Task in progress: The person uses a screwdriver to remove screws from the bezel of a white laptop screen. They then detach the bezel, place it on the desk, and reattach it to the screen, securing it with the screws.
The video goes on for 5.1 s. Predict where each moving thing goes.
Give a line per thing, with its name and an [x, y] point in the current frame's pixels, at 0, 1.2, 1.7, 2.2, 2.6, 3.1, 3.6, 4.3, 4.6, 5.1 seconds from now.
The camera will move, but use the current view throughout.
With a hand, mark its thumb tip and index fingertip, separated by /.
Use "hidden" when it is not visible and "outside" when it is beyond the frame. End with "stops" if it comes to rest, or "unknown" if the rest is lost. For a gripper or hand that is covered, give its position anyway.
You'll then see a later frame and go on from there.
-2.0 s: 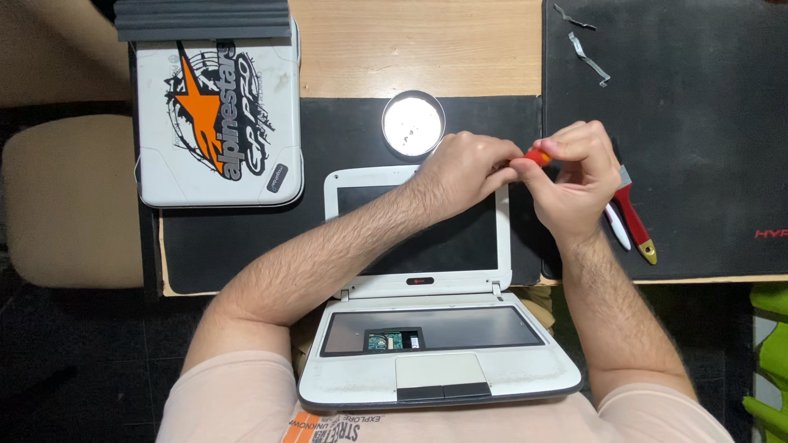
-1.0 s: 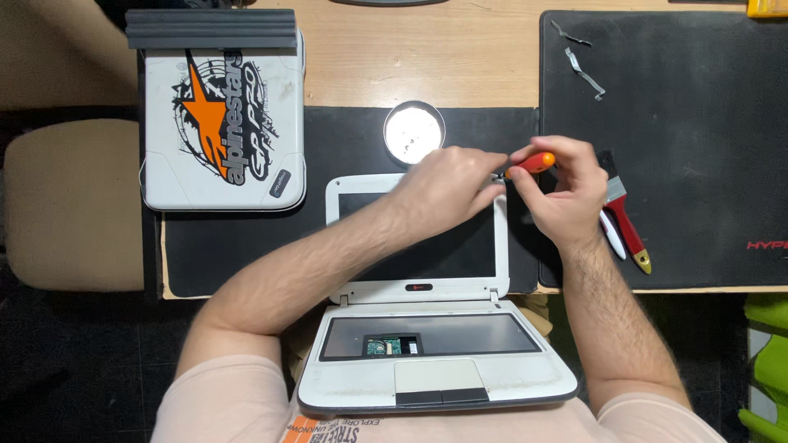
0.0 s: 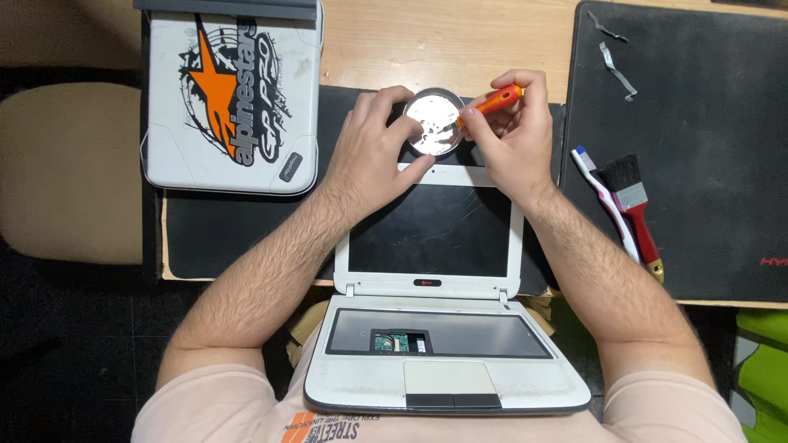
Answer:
orange and red screwdriver: [488, 106] [485, 110] [488, 110] [490, 115] [490, 116] [502, 117] [362, 138] [366, 140] [366, 142] [361, 144]
left hand: [429, 158]/[414, 137] [429, 147]/[419, 130] [428, 137]/[424, 133] [436, 135]/[425, 136] [434, 135]/[423, 137] [367, 139]/[366, 128] [343, 201]/[348, 184] [347, 203]/[344, 188] stops
right hand: [467, 109]/[495, 90] [469, 109]/[498, 94] [470, 111]/[500, 95] [472, 115]/[505, 100] [472, 116]/[505, 101] [485, 116]/[515, 88] [350, 148]/[357, 119] [353, 149]/[361, 122] [353, 153]/[361, 126] [354, 156]/[350, 128]

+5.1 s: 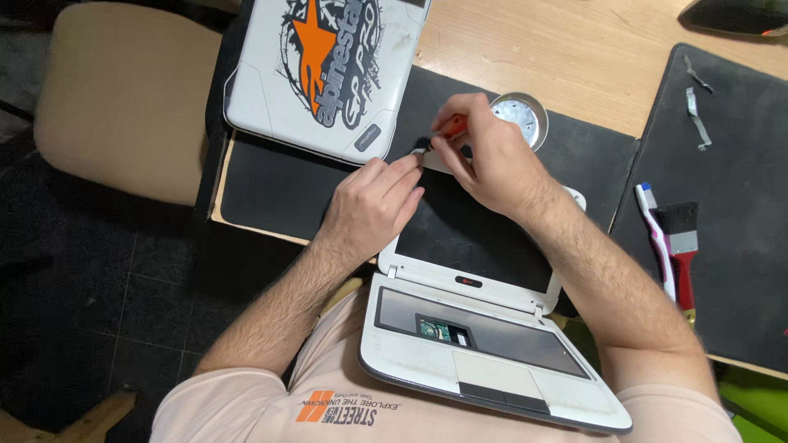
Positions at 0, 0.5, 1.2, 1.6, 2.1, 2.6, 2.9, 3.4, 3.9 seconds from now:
orange and red screwdriver: [449, 130] [433, 146] hidden hidden hidden hidden hidden hidden hidden
right hand: [438, 140]/[444, 112] [428, 156]/[441, 127] [424, 142]/[429, 122] [437, 143]/[448, 134] [436, 135]/[439, 134] [429, 146]/[428, 137] [437, 145]/[431, 135] [432, 144]/[430, 130] [427, 147]/[422, 134]

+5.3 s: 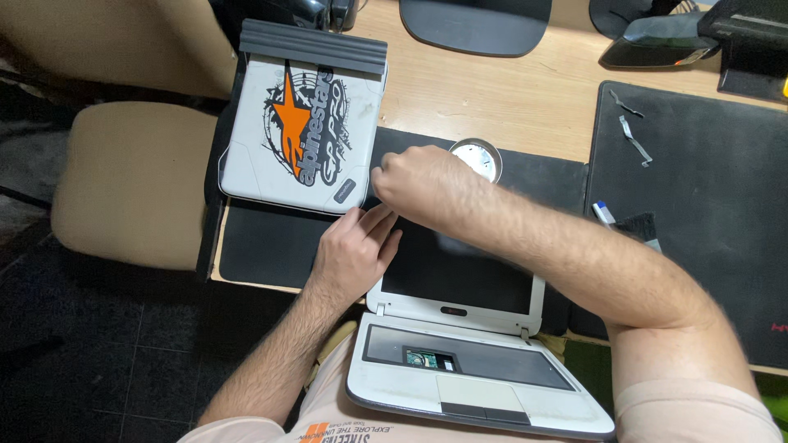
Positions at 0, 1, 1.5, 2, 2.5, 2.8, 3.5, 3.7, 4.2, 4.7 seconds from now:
orange and red screwdriver: hidden hidden [511, 155] [506, 158] [501, 159] [511, 158] [512, 156] [513, 154] [521, 153] [409, 250]
left hand: [399, 229]/[395, 217] [398, 230]/[397, 217] [393, 231]/[402, 218] [379, 262]/[386, 239] [372, 283]/[385, 248] [371, 283]/[384, 244] [374, 293]/[387, 243] [372, 295]/[388, 243] [370, 293]/[387, 243] [374, 298]/[382, 245]
right hand: [395, 189]/[395, 180] [399, 187]/[394, 188] [485, 151]/[494, 153] [487, 157]/[500, 147] [480, 158]/[495, 148] [496, 155]/[508, 146] [499, 151]/[514, 143] [500, 149]/[515, 144] [510, 143]/[524, 140] [396, 258]/[402, 235]

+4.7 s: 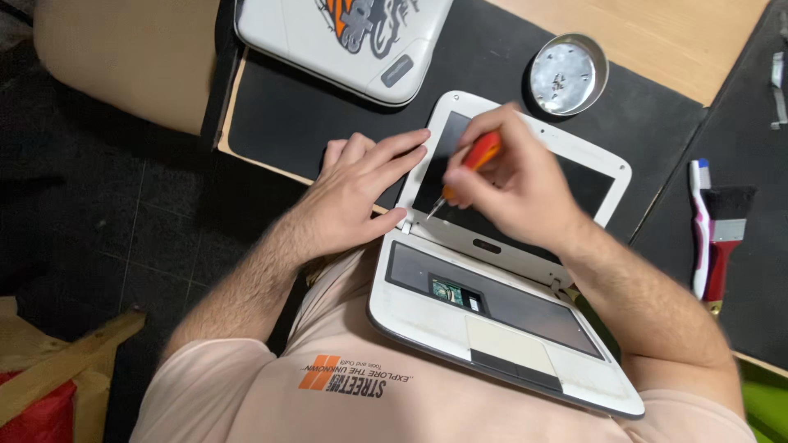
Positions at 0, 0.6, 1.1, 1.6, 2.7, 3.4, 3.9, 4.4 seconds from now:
orange and red screwdriver: [468, 166] [450, 185] [448, 185] [448, 186] [451, 192] hidden hidden hidden
left hand: [403, 213]/[428, 152] [406, 224]/[408, 206] [408, 224]/[412, 207] [411, 224]/[413, 206] [409, 221]/[403, 200] [407, 219]/[401, 201] [417, 227]/[414, 219] [429, 243]/[424, 235]
right hand: [448, 173]/[464, 146] [438, 194]/[445, 164] [439, 192]/[446, 163] [439, 192]/[445, 163] [438, 196]/[446, 167] [421, 231]/[426, 227] [423, 246]/[439, 223] [427, 258]/[438, 239]

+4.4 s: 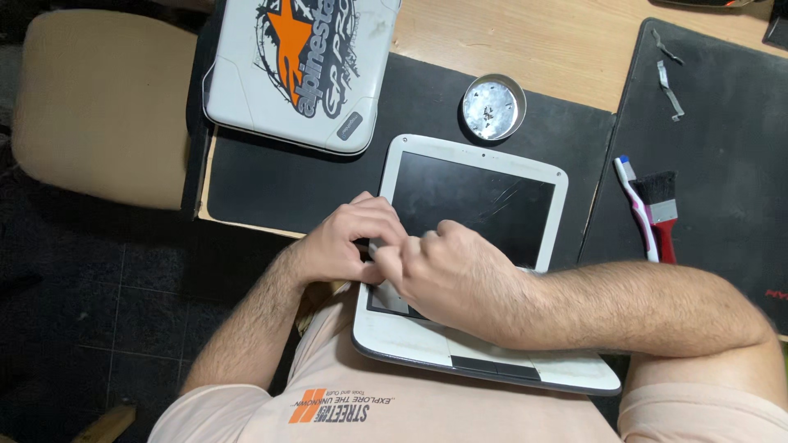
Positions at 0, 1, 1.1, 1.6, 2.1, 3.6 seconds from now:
right hand: [406, 280]/[413, 261] [392, 272]/[385, 263] [394, 272]/[395, 266] [407, 260]/[403, 257] [395, 267]/[394, 265] [403, 258]/[401, 254]

